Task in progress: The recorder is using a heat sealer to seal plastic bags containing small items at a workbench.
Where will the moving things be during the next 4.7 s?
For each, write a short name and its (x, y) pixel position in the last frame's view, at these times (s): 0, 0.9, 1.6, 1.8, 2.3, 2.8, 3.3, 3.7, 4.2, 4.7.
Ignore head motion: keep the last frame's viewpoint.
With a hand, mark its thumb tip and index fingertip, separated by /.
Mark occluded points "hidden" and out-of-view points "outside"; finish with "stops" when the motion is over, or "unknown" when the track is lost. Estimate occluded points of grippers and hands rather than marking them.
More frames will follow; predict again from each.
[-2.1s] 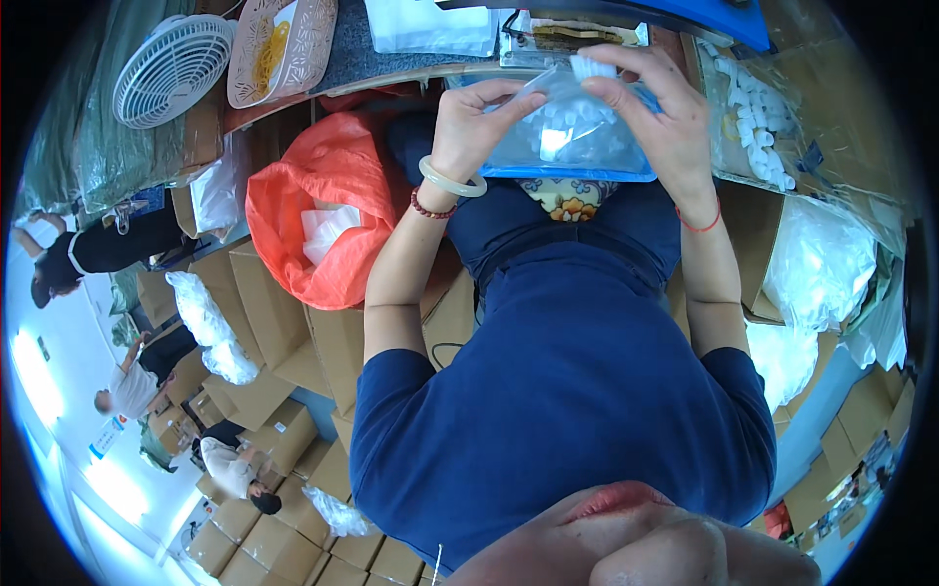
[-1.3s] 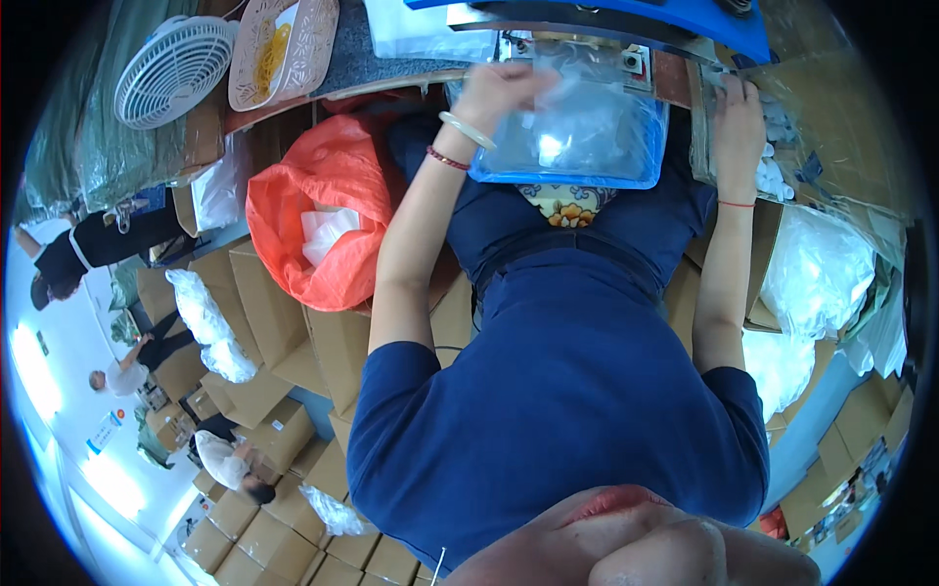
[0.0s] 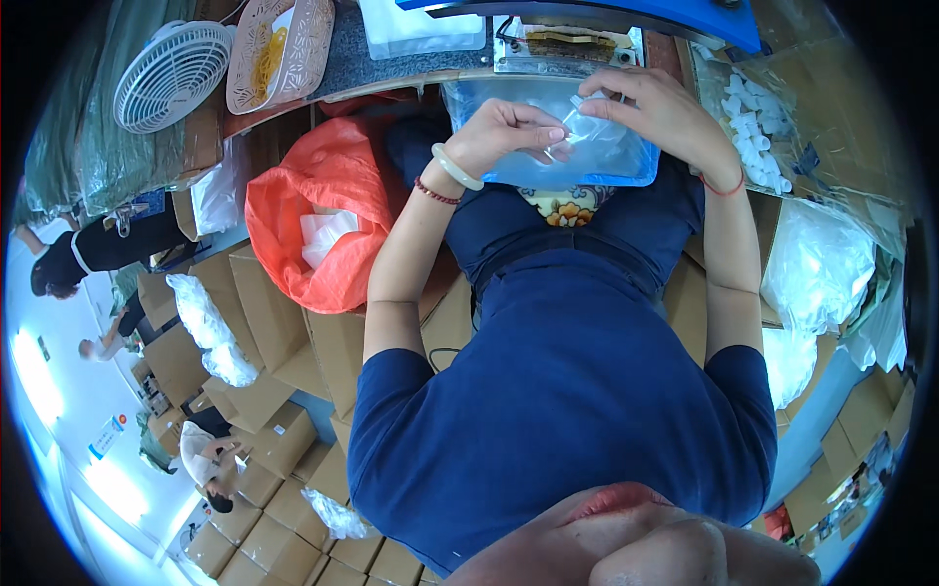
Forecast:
clear plastic pouch: (575, 138) (573, 89) (573, 89) hidden hidden hidden hidden hidden hidden hidden
white plastic spout: (587, 101) hidden (568, 33) hidden hidden hidden hidden hidden hidden hidden
clear plastic pouch: hidden hidden (537, 102) (558, 133) (574, 94) (575, 88) hidden hidden hidden hidden
white plastic spout: hidden hidden (587, 88) (583, 107) hidden hidden hidden hidden hidden hidden
clear plastic pouch: hidden hidden hidden hidden hidden hidden hidden (419, 11) (421, 62) (496, 88)
left hand: (558, 133)/(568, 135) (471, 44)/(459, 32) (527, 114)/(525, 102) (551, 136)/(558, 134) (549, 65)/(569, 73) (549, 154)/(554, 112) (486, 62)/(480, 38) (484, 4)/outside (461, 74)/(466, 57) (501, 101)/(497, 90)
right hand: (593, 109)/(594, 94) (712, 82)/(726, 69) (589, 103)/(590, 71) (590, 113)/(585, 89) (707, 71)/(710, 58) (705, 75)/(706, 64) (715, 75)/(716, 54) (711, 68)/(711, 54) (708, 69)/(713, 54) (610, 126)/(610, 102)

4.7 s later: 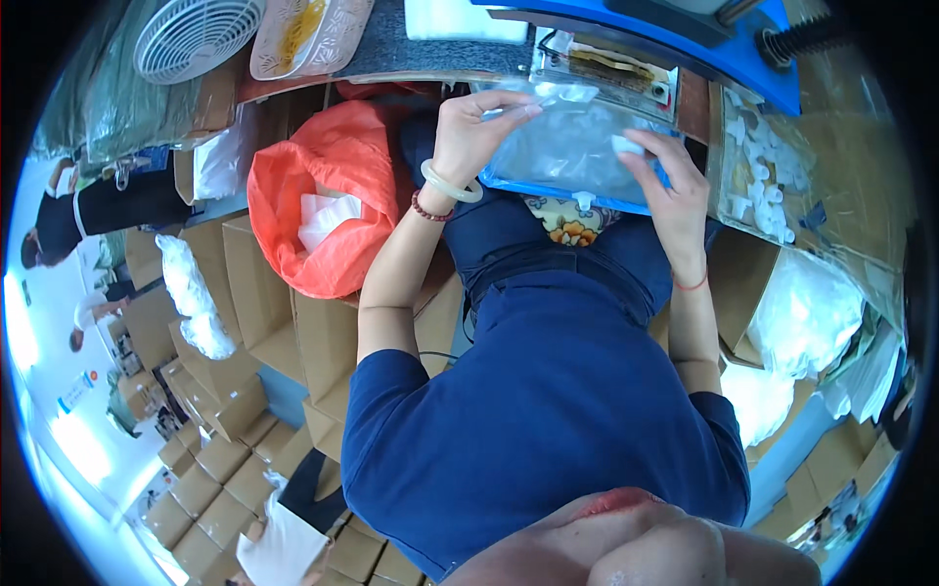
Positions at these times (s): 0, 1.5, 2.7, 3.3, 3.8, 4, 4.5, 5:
clear plastic pouch: (531, 100) (606, 112) hidden hidden hidden hidden hidden hidden
clear plastic pouch: hidden (454, 74) (583, 153) (599, 118) (599, 118) (599, 118) hidden hidden
white plastic spout: hidden (676, 136) (614, 126) (611, 93) (608, 69) (607, 59) hidden hidden
clear plastic pouch: hidden hidden hidden hidden (469, 65) (506, 80) (590, 146) (604, 128)
white plastic spout: hidden hidden hidden hidden (755, 133) (750, 146) (627, 131) hidden
left hand: (531, 113)/(529, 101) (482, 92)/(485, 78) (576, 160)/(585, 161) (489, 24)/(483, 20) (488, 76)/(497, 64) (499, 95)/(505, 84) (575, 153)/(578, 149) (596, 96)/(605, 98)
right hand: (636, 156)/(640, 133) (682, 153)/(685, 132) (621, 136)/(618, 112) (747, 136)/(754, 122) (750, 139)/(759, 134) (745, 153)/(759, 138) (640, 146)/(635, 123) (732, 125)/(735, 107)

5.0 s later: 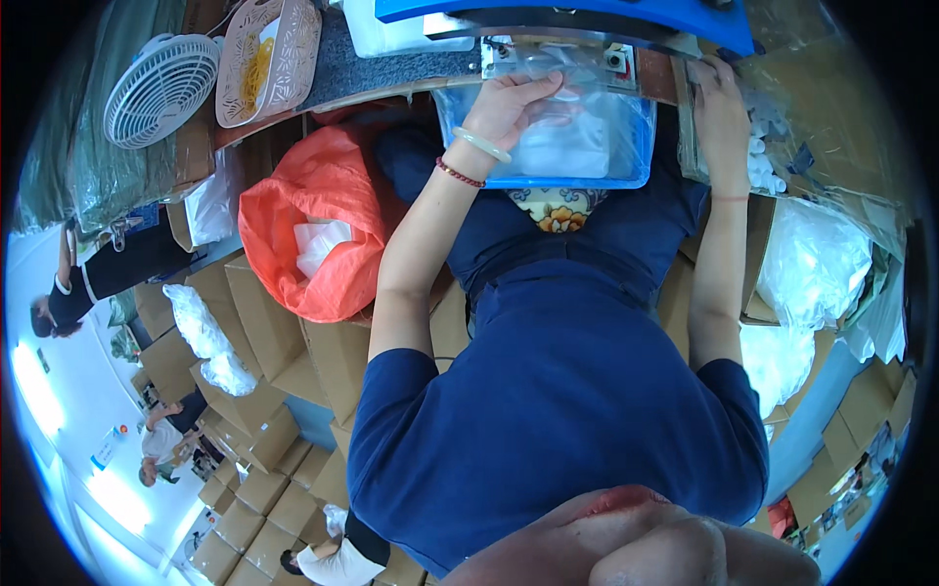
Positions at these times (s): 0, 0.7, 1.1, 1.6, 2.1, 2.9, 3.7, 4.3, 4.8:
clear plastic pouch: hidden (463, 90) (416, 73) (526, 126) (561, 92) (557, 96) hidden hidden hidden
white plastic spout: hidden (588, 116) (591, 103) (563, 104) hidden hidden hidden hidden hidden
clear plastic pouch: hidden hidden hidden hidden hidden (437, 76) (521, 120) (566, 111) (564, 98)
white plastic spout: hidden hidden hidden hidden hidden (628, 109) (560, 103) hidden hidden
left hand: (555, 78)/(566, 78) (459, 107)/(457, 93) (432, 81)/(439, 67) (526, 131)/(525, 120) (544, 78)/(558, 71) (444, 91)/(445, 79) (524, 127)/(522, 115) (551, 78)/(565, 79) (445, 88)/(440, 73)
right hand: (703, 82)/(703, 63) (597, 128)/(594, 109) (590, 115)/(589, 92) (573, 118)/(572, 92) (671, 71)/(674, 48) (633, 121)/(632, 99) (571, 115)/(569, 87) (719, 153)/(721, 146) (713, 99)/(735, 93)

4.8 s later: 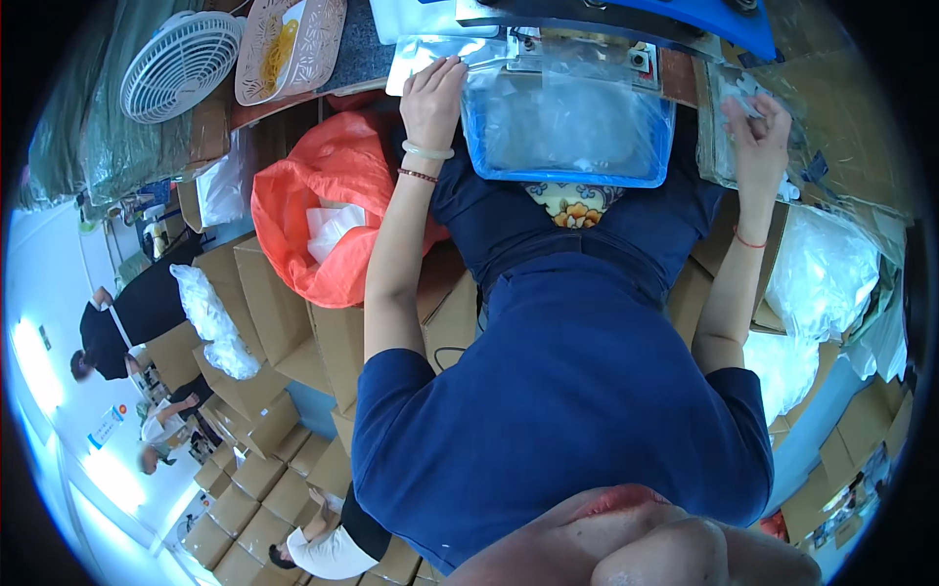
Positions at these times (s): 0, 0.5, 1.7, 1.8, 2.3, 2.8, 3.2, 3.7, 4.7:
clear plastic pouch: (445, 60) (468, 69) (584, 88) (584, 88) (584, 88) hidden hidden hidden hidden
white plastic spout: (745, 105) (605, 128) hidden hidden (581, 34) hidden hidden hidden hidden
clear plastic pouch: hidden hidden hidden hidden (505, 81) (568, 130) (588, 97) (588, 97) hidden
white plastic spout: hidden hidden hidden hidden (593, 122) (599, 66) hidden hidden hidden
clear plastic pouch: hidden hidden hidden hidden hidden hidden hidden (444, 59) (574, 139)
left hand: (466, 79)/(462, 63) (473, 82)/(468, 72) (501, 39)/(496, 37) (475, 46)/(457, 12) (500, 100)/(497, 90) (569, 118)/(583, 119) (544, 72)/(546, 72) (468, 73)/(469, 58) (571, 144)/(578, 140)
right hand: (729, 102)/(751, 98) (603, 142)/(604, 114) (722, 76)/(731, 65) (716, 72)/(724, 62) (594, 132)/(595, 103) (629, 84)/(625, 67) (713, 74)/(713, 61) (729, 101)/(731, 84) (611, 125)/(608, 98)

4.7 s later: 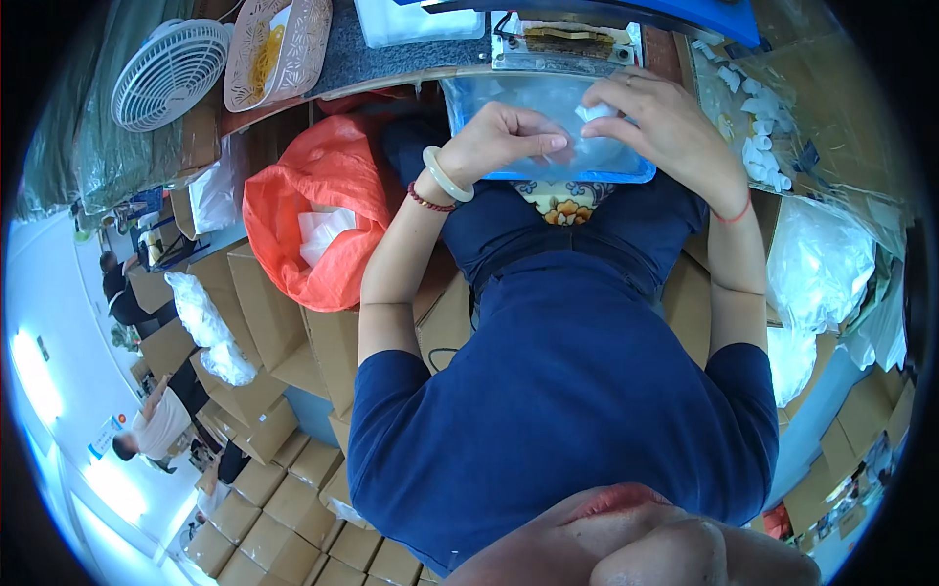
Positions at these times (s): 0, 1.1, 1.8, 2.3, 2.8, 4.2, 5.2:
clear plastic pouch: (560, 135) (569, 88) hidden hidden hidden hidden hidden
clear plastic pouch: hidden (460, 69) (571, 110) (575, 85) (575, 85) hidden hidden
white plastic spout: hidden (621, 110) (575, 36) (577, 33) (579, 30) hidden hidden
clear plastic pouch: hidden hidden hidden hidden (427, 44) (570, 114) (567, 81)
left hand: (558, 140)/(566, 136) (454, 88)/(449, 80) (555, 92)/(568, 92) (458, 1)/outside (478, 72)/(455, 33) (565, 87)/(568, 87) (542, 126)/(545, 120)
right hand: (598, 120)/(594, 93) (627, 116)/(623, 95) (660, 70)/(665, 47) (724, 79)/(729, 67) (736, 100)/(737, 79) (722, 103)/(726, 92) (593, 105)/(593, 78)

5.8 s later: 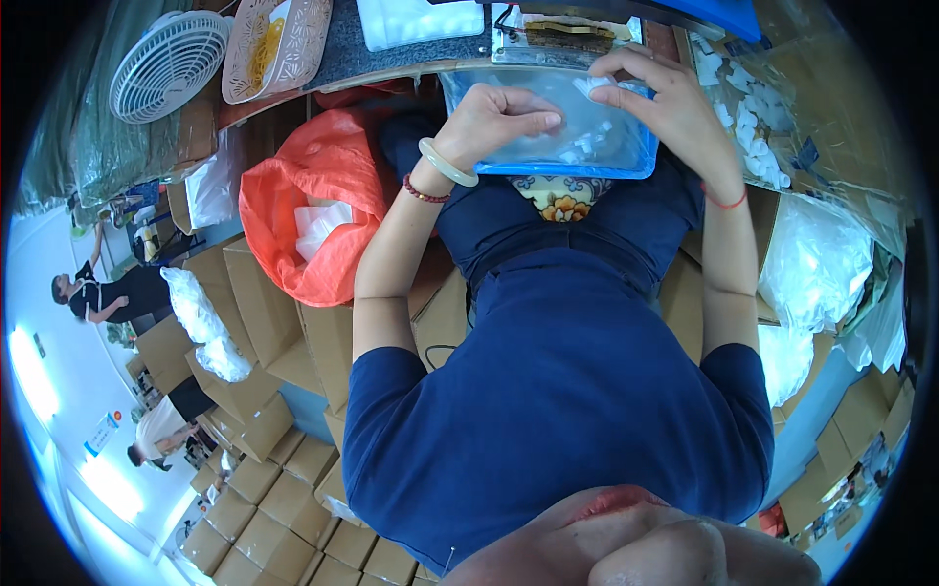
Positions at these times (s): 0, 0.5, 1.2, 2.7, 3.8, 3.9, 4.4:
clear plastic pouch: (565, 117) (568, 104) (569, 82) hidden hidden hidden hidden
clear plastic pouch: hidden hidden (478, 68) (574, 87) hidden hidden hidden
clear plastic pouch: hidden hidden hidden (458, 59) (560, 109) (560, 110) (569, 133)
white plastic spout: hidden hidden hidden (659, 107) (607, 58) stops
left hand: (552, 119)/(555, 113) (558, 63)/(570, 64) (475, 86)/(468, 75) (455, 79)/(452, 69) (546, 105)/(549, 98) (546, 104)/(549, 97) (558, 109)/(569, 110)
right hand: (601, 89)/(599, 65) (723, 114)/(723, 100) (606, 119)/(611, 96) (668, 114)/(665, 93) (620, 65)/(618, 45) (619, 65)/(618, 43) (615, 66)/(610, 50)

